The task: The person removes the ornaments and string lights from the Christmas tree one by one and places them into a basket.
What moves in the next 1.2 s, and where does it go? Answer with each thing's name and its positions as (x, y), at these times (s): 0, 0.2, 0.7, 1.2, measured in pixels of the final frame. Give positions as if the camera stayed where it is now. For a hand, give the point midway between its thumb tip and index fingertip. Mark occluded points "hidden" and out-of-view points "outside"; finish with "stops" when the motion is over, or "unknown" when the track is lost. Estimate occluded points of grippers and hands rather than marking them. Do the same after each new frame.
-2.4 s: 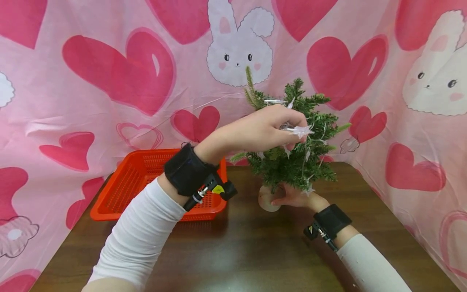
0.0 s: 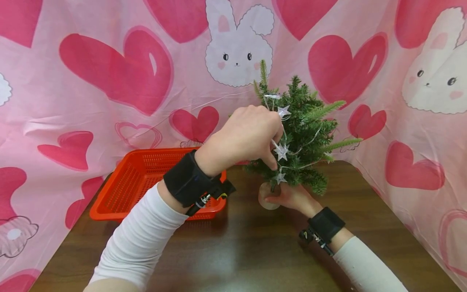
star string lights: (283, 141) (280, 143) (287, 143) (298, 138)
left hand: (271, 158) (266, 156) (289, 159) (311, 134)

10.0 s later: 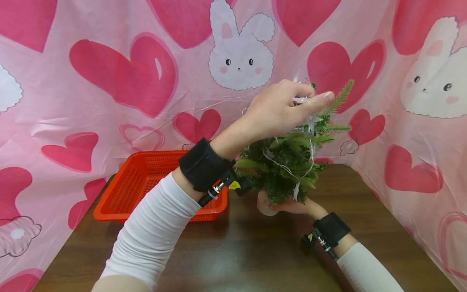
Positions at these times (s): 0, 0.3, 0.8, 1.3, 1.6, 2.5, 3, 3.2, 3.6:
small artificial Christmas tree: (287, 151) (287, 151) (287, 150) (288, 150) (290, 162) (293, 154) (288, 151) stops
star string lights: (308, 126) (305, 117) (302, 111) (307, 113) (310, 126) (314, 133) (318, 107) (316, 100) (306, 96)
left hand: (316, 110) (314, 112) (307, 100) (317, 120) (303, 144) (299, 125) (327, 99) (325, 82) (317, 68)

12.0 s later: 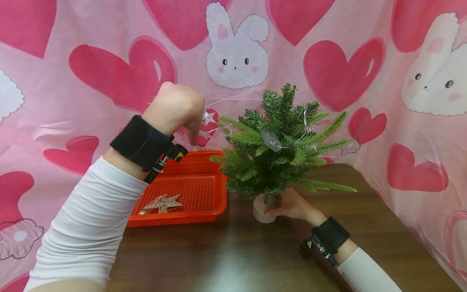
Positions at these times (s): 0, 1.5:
star string lights: (207, 117) (212, 83)
left hand: (190, 139) (218, 54)

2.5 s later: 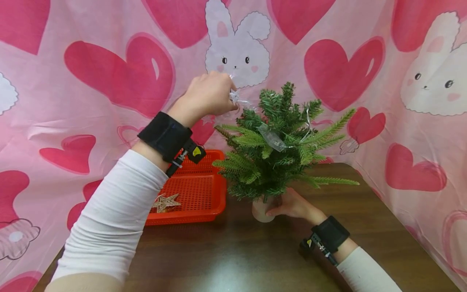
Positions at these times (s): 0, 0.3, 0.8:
star string lights: (235, 97) (236, 89) (231, 84)
left hand: (237, 101) (237, 93) (238, 71)

